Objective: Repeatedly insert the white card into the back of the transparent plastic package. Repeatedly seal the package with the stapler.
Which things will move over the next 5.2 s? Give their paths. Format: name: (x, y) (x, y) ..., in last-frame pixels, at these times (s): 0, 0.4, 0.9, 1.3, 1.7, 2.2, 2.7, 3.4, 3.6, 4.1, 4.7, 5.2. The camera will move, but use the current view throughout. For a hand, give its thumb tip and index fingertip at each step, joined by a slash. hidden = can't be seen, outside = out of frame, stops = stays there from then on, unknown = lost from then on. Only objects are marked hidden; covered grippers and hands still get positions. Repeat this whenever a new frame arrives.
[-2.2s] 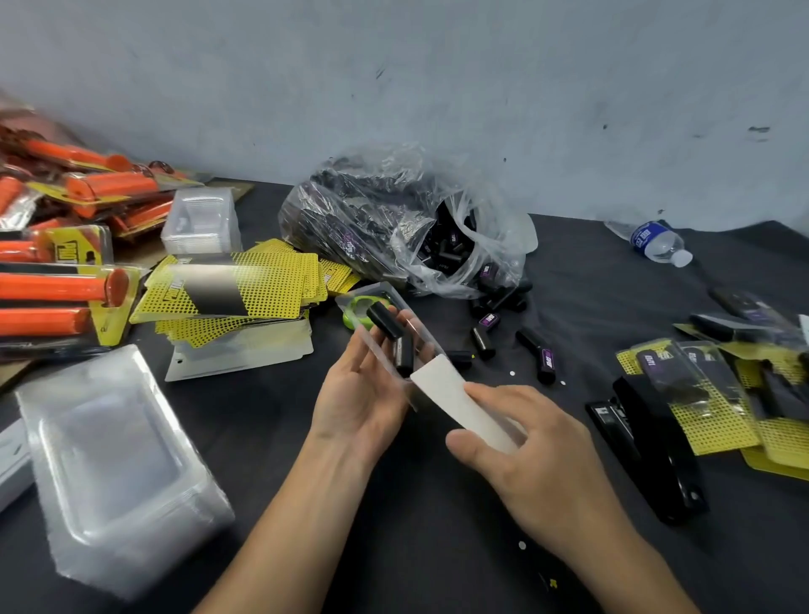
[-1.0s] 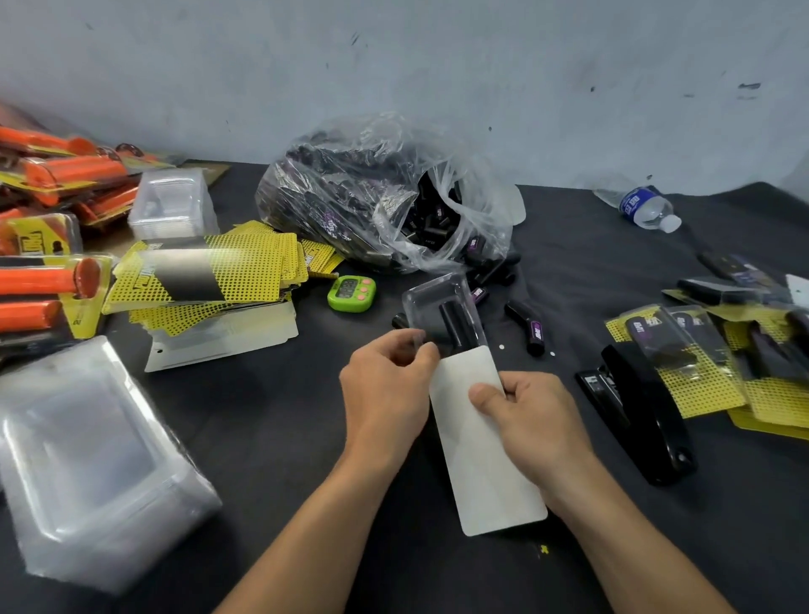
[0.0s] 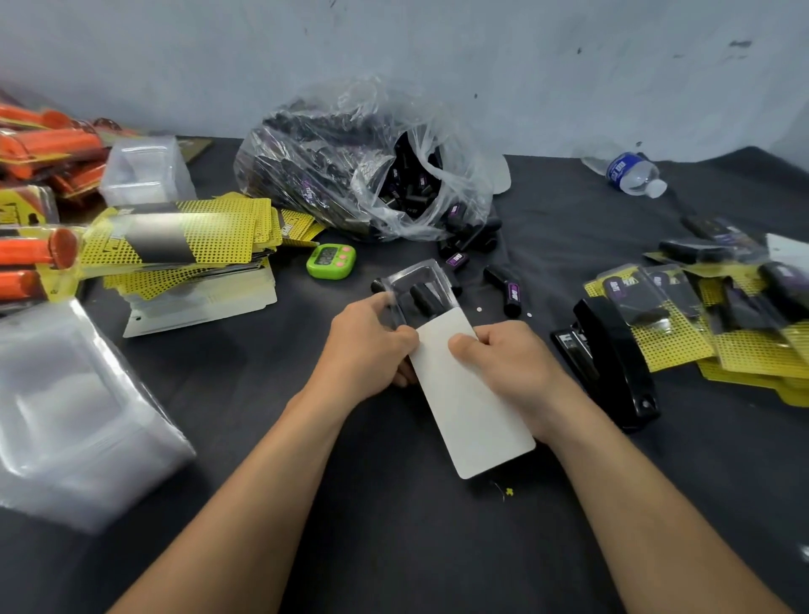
clear plastic blister shell: (436, 327) (429, 322) (440, 327) (438, 320) (425, 322) (429, 339) (451, 308) (413, 307) (417, 308) (422, 310) (403, 312) (397, 308)
yellow and white backing card: (469, 392) (456, 394) (464, 389) (455, 377) (432, 343) (427, 343) (447, 311) (413, 309) (417, 310) (422, 311) (404, 313) (397, 309)
black angled tool with purple label: (427, 300) (425, 297) (432, 299) (436, 284) hidden hidden hidden (414, 295) (416, 302) (413, 299) (391, 302) (381, 297)
black stapler: (609, 362) (609, 362) (609, 362) (609, 362) (609, 362) (609, 362) (609, 362) (609, 362) (609, 362) (609, 362) (562, 363) (520, 363)
left hand: (402, 330)/(415, 309) (396, 325)/(389, 279) (416, 344)/(408, 271) (431, 341)/(413, 265) (400, 306)/(393, 307) (383, 283)/(386, 277) (408, 279)/(386, 272) (410, 337)/(448, 299) (413, 343)/(441, 307) (415, 302)/(427, 298) (394, 299)/(400, 292) (380, 294)/(394, 293)
right hand: (452, 342)/(455, 368) (444, 352)/(466, 370) (454, 344)/(470, 366) (450, 323)/(474, 364) (444, 359)/(437, 366) (445, 347)/(464, 383) (463, 321)/(495, 359) (429, 367)/(425, 346) (435, 372)/(428, 321) (440, 352)/(430, 365) (592, 272)/(587, 268) (477, 341)/(491, 329)

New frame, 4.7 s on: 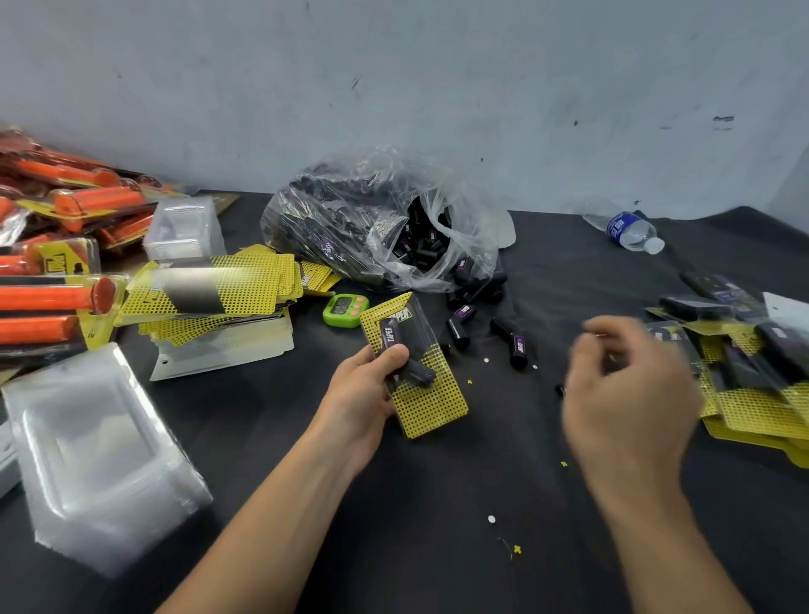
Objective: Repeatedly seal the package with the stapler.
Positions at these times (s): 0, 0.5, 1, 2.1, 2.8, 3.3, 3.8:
clear plastic blister shell: (413, 363) (407, 359) (391, 338) (412, 322) (408, 320) (414, 326) (423, 325)
yellow and white backing card: (413, 365) (407, 360) (391, 338) (412, 323) (408, 321) (414, 327) (423, 327)
black angled tool with purple label: (402, 353) (392, 348) (376, 331) (396, 323) (394, 320) (401, 325) (409, 323)
black stapler: (567, 419) (525, 418) (507, 423) (466, 438) (458, 438) (461, 439) (470, 440)
left hand: (405, 351)/(411, 344) (392, 345)/(405, 345) (375, 328)/(391, 327) (398, 328)/(409, 312) (394, 320)/(401, 307) (401, 325)/(411, 308) (406, 325)/(420, 310)
right hand: (590, 333)/(585, 328) (483, 394)/(496, 383) (450, 438)/(470, 382) (423, 418)/(436, 385) (422, 427)/(430, 386) (428, 415)/(432, 386) (434, 398)/(438, 381)

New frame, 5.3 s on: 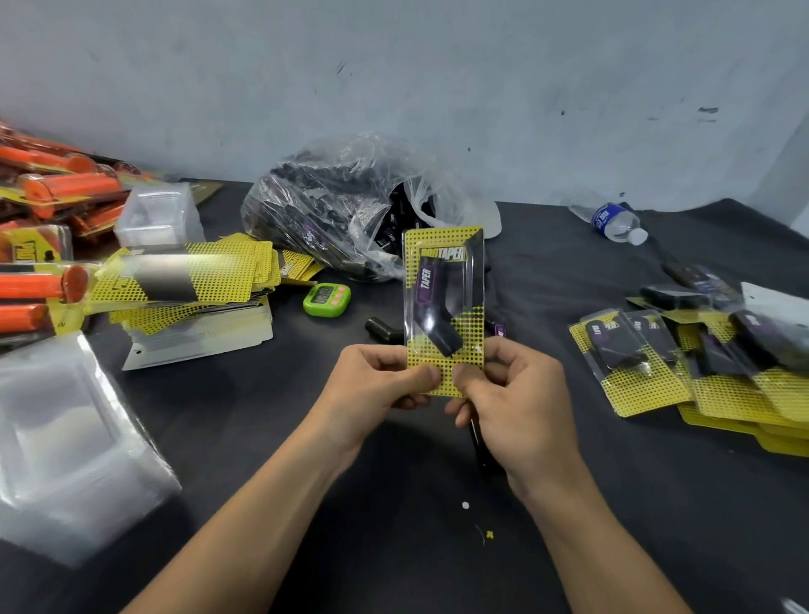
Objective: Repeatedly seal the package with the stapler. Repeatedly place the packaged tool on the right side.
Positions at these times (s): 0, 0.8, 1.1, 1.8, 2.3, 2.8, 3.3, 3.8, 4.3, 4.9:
clear plastic blister shell: (444, 311) (412, 356) (411, 359) (436, 372) (433, 339) (677, 313) (694, 355) stops
yellow and white backing card: (444, 313) (412, 357) (411, 361) (436, 373) (433, 340) (679, 316) (697, 358) stops
black angled tool with purple label: (434, 306) (398, 350) (399, 356) (415, 364) (414, 335) (673, 292) (686, 339) stops
yellow and white backing card: hidden hidden hidden hidden (171, 276) (171, 276) (171, 276) (171, 276) (193, 281) (292, 288)
left hand: (433, 374)/(438, 372) (399, 331)/(410, 322) (392, 342)/(397, 295) (368, 331)/(370, 320) (359, 333)/(354, 314) (667, 279)/(599, 243) (627, 338)/(665, 333) (284, 214)/(285, 206) (167, 300)/(190, 251) (142, 217)/(160, 216)
right hand: (452, 363)/(445, 354) (423, 393)/(420, 373) (419, 389)/(418, 371) (456, 356)/(469, 301) (491, 347)/(483, 344) (715, 354)/(729, 348) (651, 412)/(634, 393) (306, 267)/(288, 255) (228, 292)/(216, 252) (343, 311)/(315, 292)

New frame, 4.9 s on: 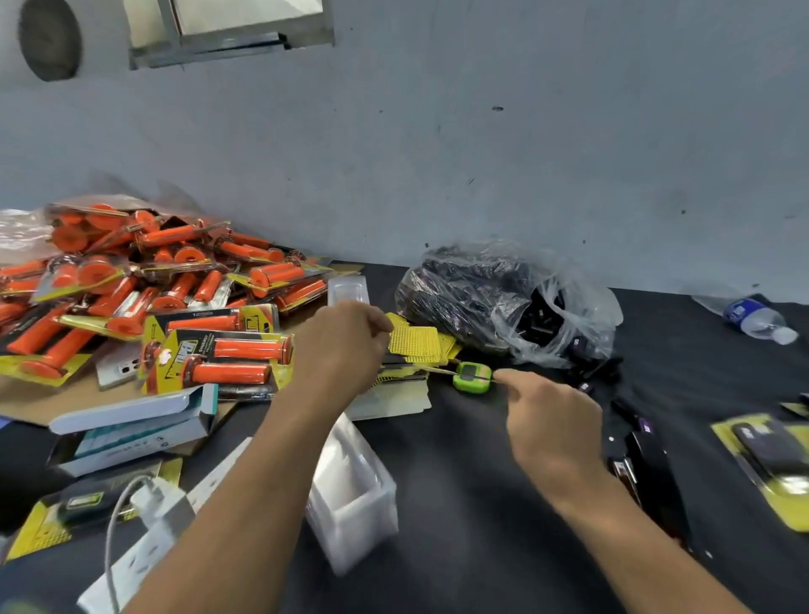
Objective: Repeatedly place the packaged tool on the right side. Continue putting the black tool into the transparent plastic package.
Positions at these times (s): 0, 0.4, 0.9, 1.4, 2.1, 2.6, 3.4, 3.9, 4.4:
black stapler: (651, 484) (651, 484) (651, 484) (651, 484) (651, 484) (651, 484) (680, 510) (673, 526) (663, 547)
yellow and white backing card: (461, 375) (489, 482) stops
clear plastic blister shell: (348, 462) (357, 469) (346, 467) (350, 398) (458, 419) (582, 488) (551, 439) (577, 449) (584, 468)
left hand: (383, 324)/(391, 322) (351, 408)/(353, 386) (325, 411)/(318, 380) (352, 356)/(328, 275) (423, 389)/(438, 373) (556, 441)/(570, 447) (524, 443)/(535, 418) (543, 433)/(553, 420) (556, 436)/(558, 445)
right hand: (518, 403)/(497, 386) (438, 463)/(439, 491) (390, 455)/(398, 468) (387, 425)/(404, 441) (488, 438)/(485, 448) (609, 511)/(622, 510) (645, 450)/(638, 441) (707, 488)/(693, 423) (669, 425)/(668, 426)

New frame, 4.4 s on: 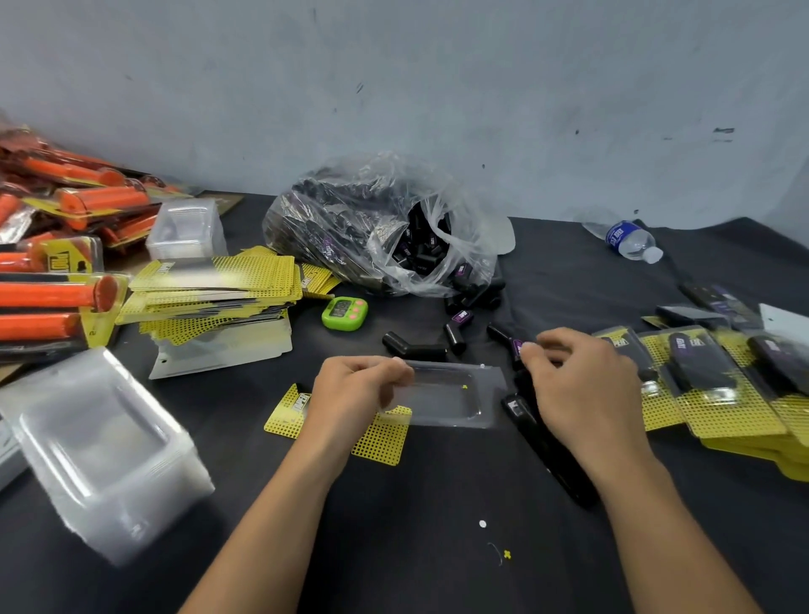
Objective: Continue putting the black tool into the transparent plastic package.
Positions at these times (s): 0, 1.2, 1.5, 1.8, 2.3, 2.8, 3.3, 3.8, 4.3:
clear plastic blister shell: (436, 394) (417, 398) (420, 387) (435, 381) (434, 370) (414, 357) (406, 354) (408, 352) (415, 359)
black angled tool with purple label: (508, 342) (435, 362) (429, 380) (427, 377) (431, 366) (418, 355) (407, 353) (399, 353) (419, 358)
left hand: (409, 362)/(415, 373) (410, 363)/(419, 366) (405, 364)/(423, 364) (409, 371)/(418, 363) (405, 342)/(421, 339) (430, 396)/(427, 334) (416, 391)/(412, 335) (415, 392)/(407, 332) (425, 416)/(434, 351)
right hand: (526, 339)/(528, 341) (429, 379)/(420, 331) (428, 387)/(410, 359) (442, 357)/(458, 308) (438, 360)/(483, 319) (433, 347)/(486, 308) (427, 368)/(464, 313) (425, 358)/(426, 349) (413, 368)/(443, 369)

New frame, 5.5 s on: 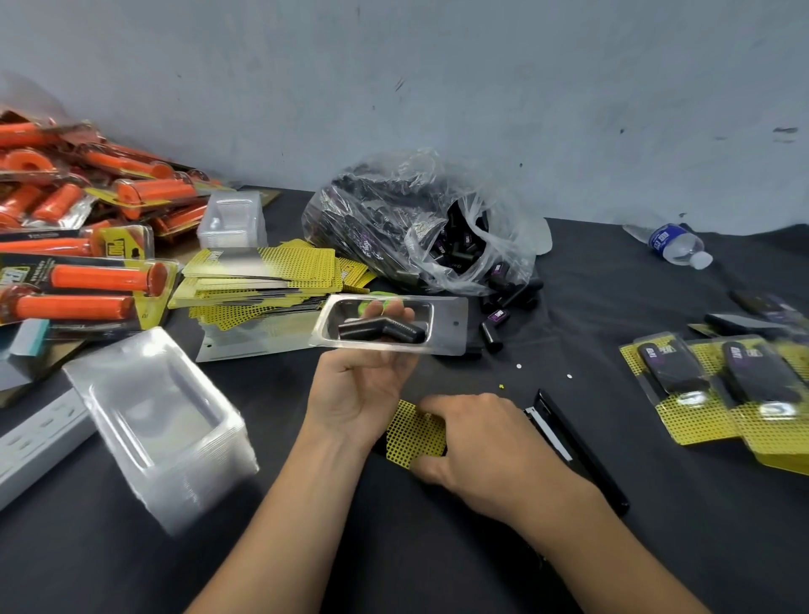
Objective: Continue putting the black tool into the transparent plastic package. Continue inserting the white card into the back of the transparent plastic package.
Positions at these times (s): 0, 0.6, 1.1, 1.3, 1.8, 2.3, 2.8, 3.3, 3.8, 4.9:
yellow and white backing card: (392, 430) (399, 439) (402, 437) (398, 447) (397, 452) (494, 311) (490, 366) (479, 377) (486, 362) (493, 407)
clear plastic blister shell: (391, 324) (399, 335) (384, 322) (352, 311) (325, 306) (330, 312) (402, 334) (416, 338) (434, 332) (469, 348)
black angled tool with purple label: (382, 329) (382, 331) (368, 323) (334, 318) (311, 315) (315, 320) (378, 334) (393, 335) (410, 324) hidden
left hand: (400, 358)/(388, 298) (385, 356)/(410, 312) (385, 347)/(387, 293) (354, 351)/(350, 286) (334, 345)/(328, 290) (338, 343)/(329, 296) (389, 373)/(398, 307) (411, 376)/(424, 328) (440, 350)/(439, 317) (439, 374)/(456, 348)
right hand: (406, 458)/(417, 408) (409, 442)/(409, 419) (394, 477)/(412, 432) (407, 466)/(408, 433) (401, 471)/(394, 455) (534, 361)/(509, 329) (525, 374)/(548, 386) (506, 366)/(491, 359) (532, 356)/(515, 343) (484, 386)/(504, 381)

